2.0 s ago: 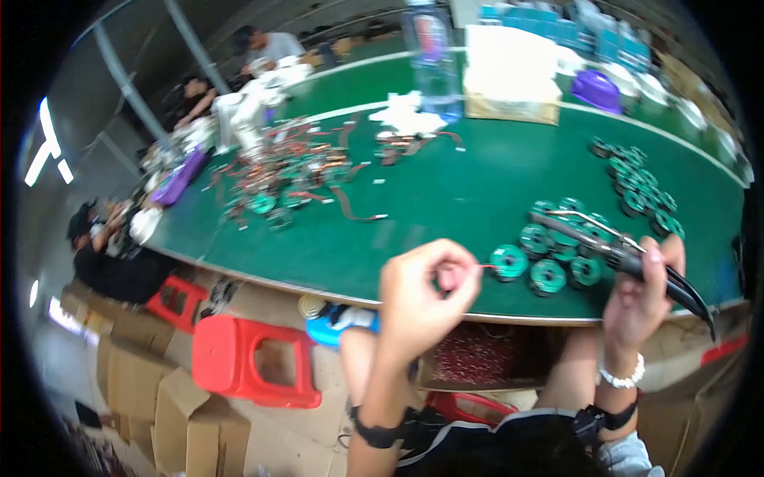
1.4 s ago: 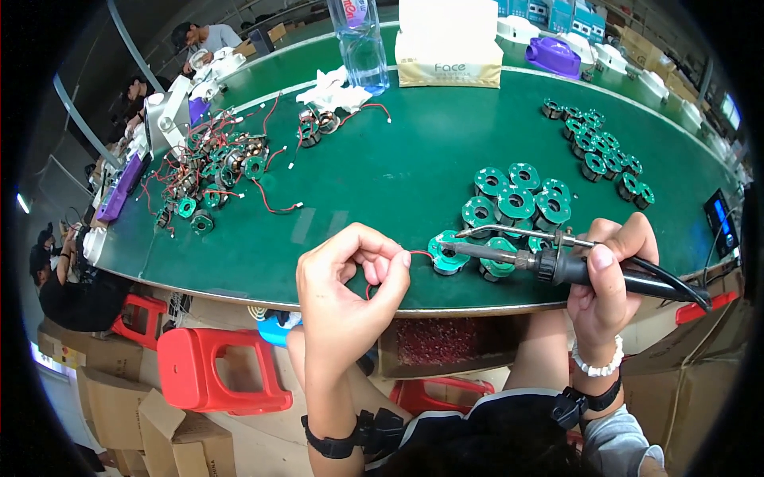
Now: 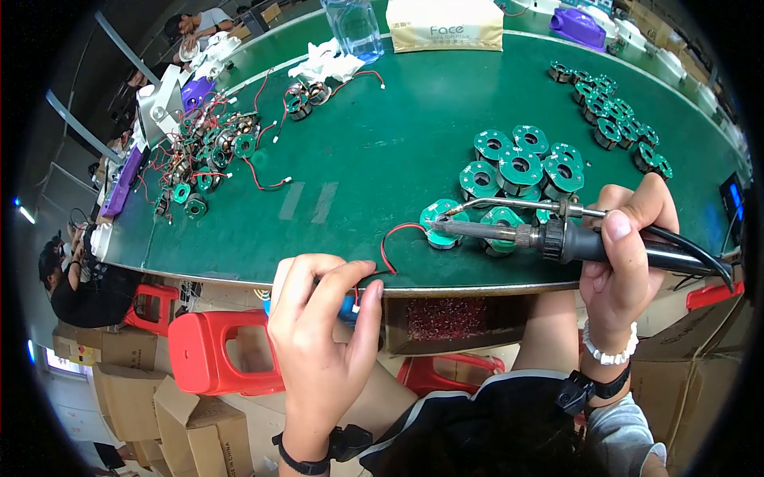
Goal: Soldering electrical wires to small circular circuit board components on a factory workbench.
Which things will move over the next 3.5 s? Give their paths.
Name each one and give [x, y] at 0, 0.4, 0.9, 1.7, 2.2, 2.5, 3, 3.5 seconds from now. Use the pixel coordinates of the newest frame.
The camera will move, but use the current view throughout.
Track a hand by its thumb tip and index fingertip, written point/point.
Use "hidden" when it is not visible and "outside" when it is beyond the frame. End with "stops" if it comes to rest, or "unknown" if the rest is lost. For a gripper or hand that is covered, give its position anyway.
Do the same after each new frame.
red and black wire with white plug: [387, 256] [402, 264] [426, 277] [426, 278] [411, 276] [400, 278] stops
left hand: [369, 288]/[364, 275] [382, 295]/[382, 288] [410, 323]/[412, 312] [410, 328]/[414, 313] [387, 315]/[390, 303] [367, 310]/[373, 298] stops
right hand: [606, 209]/[629, 236] [611, 203]/[629, 227] [620, 203]/[636, 231] [619, 206]/[636, 233] [620, 201]/[638, 229] [612, 199]/[632, 229] [603, 200]/[628, 230] [594, 210]/[622, 232]

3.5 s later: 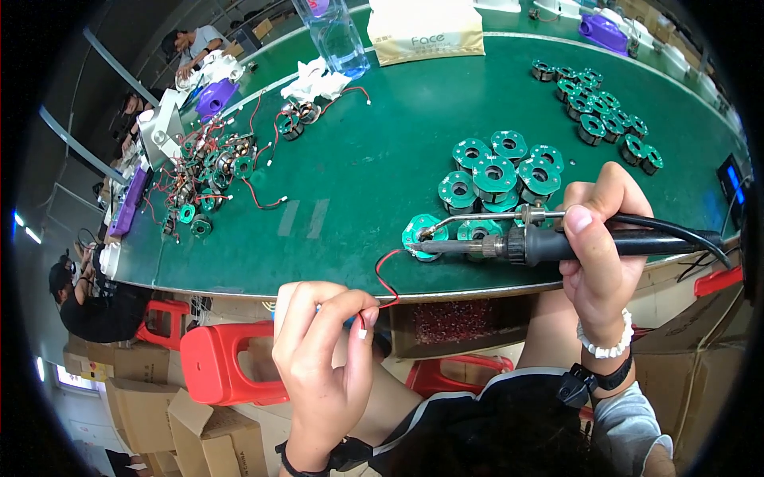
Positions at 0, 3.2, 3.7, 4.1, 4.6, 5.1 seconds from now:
black soldering iron: [528, 244] [667, 191] [674, 206] [670, 203] [668, 206] [665, 209]
coil with round green circuit board: [425, 237] [425, 237] [425, 237] [464, 218] [467, 203] [472, 190]
coil with round green circuit board: [480, 238] [480, 238] [480, 238] [480, 238] [500, 238] [506, 216]
coil with round green circuit board: [530, 218] [530, 218] [530, 218] [530, 218] [530, 218] [560, 223]
coil with round green circuit board: [457, 192] [457, 192] [457, 192] [457, 192] [488, 169] [493, 154]
coil with round green circuit board: [493, 178] [493, 178] [493, 178] [493, 178] [508, 180] [511, 163]
coil with round green circuit board: [538, 180] [538, 180] [538, 180] [538, 180] [538, 180] [563, 170]
coil with round green circuit board: [470, 155] [470, 155] [470, 155] [470, 155] [470, 155] [519, 126]
coil with round green circuit board: [509, 147] [509, 147] [509, 147] [509, 147] [509, 147] [550, 138]
left hand: [360, 315]/[365, 306] [391, 371]/[349, 341] [472, 309]/[384, 233] [514, 275]/[419, 198] [513, 270]/[445, 158] [517, 261]/[461, 126]
right hand: [566, 212]/[599, 232] [684, 212]/[695, 190] [702, 200]/[699, 227] stops

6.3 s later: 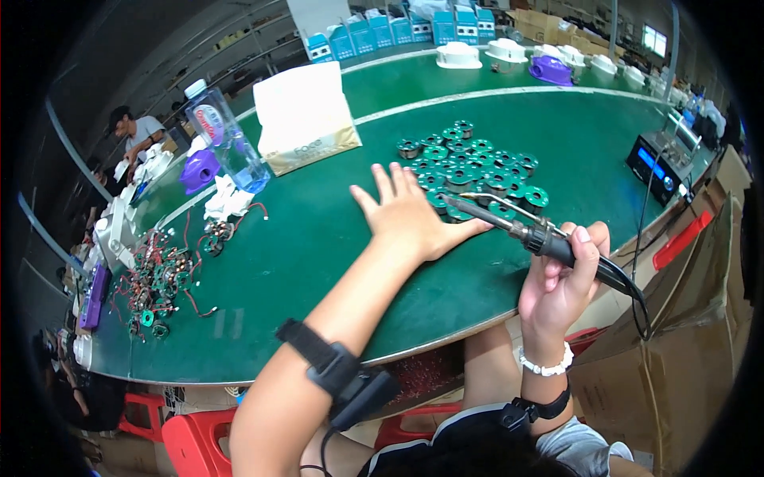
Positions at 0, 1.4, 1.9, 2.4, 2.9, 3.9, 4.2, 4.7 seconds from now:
black soldering iron: [544, 241] [554, 220] [529, 255] [514, 243] [518, 235] [564, 227] stops
left hand: [482, 230]/[401, 171] [339, 429]/[285, 360] [252, 380]/[191, 320] [283, 392]/[218, 347] [287, 415]/[254, 395] [164, 314]/[152, 290] [170, 301]/[168, 292] [163, 302]/[158, 278]
right hand: [583, 227]/[584, 249] [590, 215]/[578, 233] [559, 236]/[566, 259] [542, 229]/[548, 252] [540, 223]/[546, 248] [602, 223]/[593, 252] [599, 227]/[591, 256] [598, 228]/[591, 255]

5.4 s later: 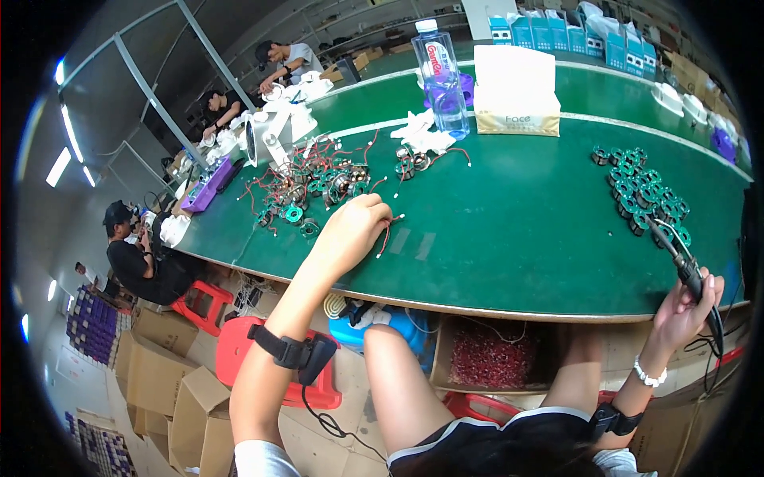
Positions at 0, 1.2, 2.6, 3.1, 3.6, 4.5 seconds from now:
green coil with red lead: hidden [355, 212] [429, 219] stops
green coil with red lead: hidden [342, 195] [400, 206] stops
green coil with red lead: hidden hidden [344, 197] [340, 201] [387, 208] [396, 213]
green coil with red lead: hidden hidden hidden [326, 219] [366, 221] [376, 220]
left hand: [382, 222]/[387, 215] [324, 143]/[333, 149] [327, 198]/[329, 193] [316, 178]/[315, 180] [366, 163]/[366, 167] [325, 152]/[308, 153]

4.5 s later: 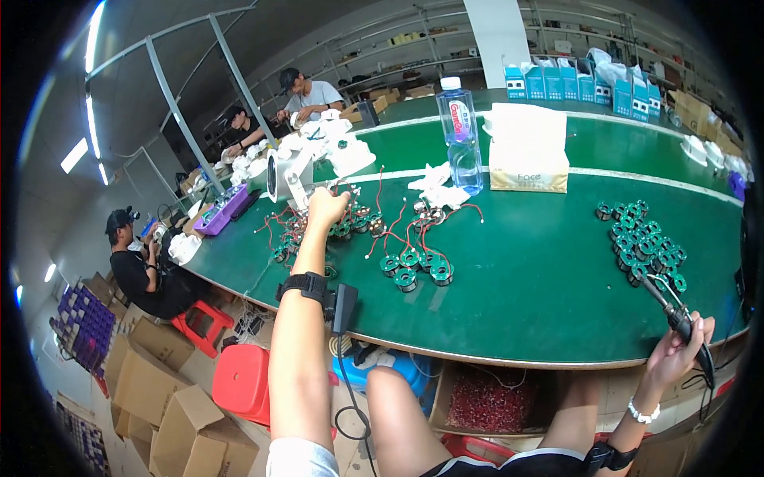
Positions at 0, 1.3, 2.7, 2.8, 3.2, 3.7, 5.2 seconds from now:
black soldering iron: [680, 322] [682, 322] [679, 320] [679, 320] [677, 320] [678, 323] [691, 308]
left hand: [345, 195]/[328, 194] [323, 189]/[332, 197] [442, 249]/[418, 217] [450, 245]/[421, 211] [471, 229]/[428, 216] [459, 221]/[445, 227] [546, 408]/[532, 385]

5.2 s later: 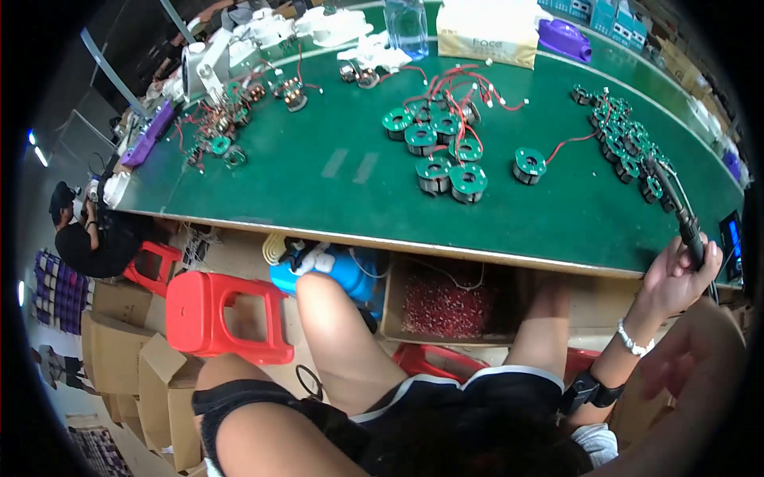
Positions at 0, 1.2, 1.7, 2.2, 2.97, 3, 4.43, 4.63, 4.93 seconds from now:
black soldering iron: [690, 229] [684, 237] [682, 235] [657, 219] [623, 226] [623, 225] [621, 230] [622, 230] [635, 225]
coil with round green circuit board: [529, 165] [529, 165] [529, 165] [567, 190] [573, 189] stops
red and black wire with white plug: [571, 141] hidden [548, 107] [551, 172] [557, 184] [556, 184] [557, 178] [555, 176] hidden
left hand: [525, 327]/[502, 292] [506, 129]/[515, 118] [525, 145]/[519, 137] [511, 170]/[518, 160] [512, 188]/[524, 178] [511, 188]/[524, 178] [506, 205]/[513, 207] [505, 205]/[513, 208] [499, 312]/[515, 303]
right hand: [713, 239]/[699, 256] [710, 248]/[699, 264] [710, 242]/[699, 260] [690, 209]/[686, 235] [658, 210]/[664, 240] [658, 210]/[664, 240] [658, 216]/[662, 242] [661, 215]/[663, 244] [673, 218]/[673, 241]

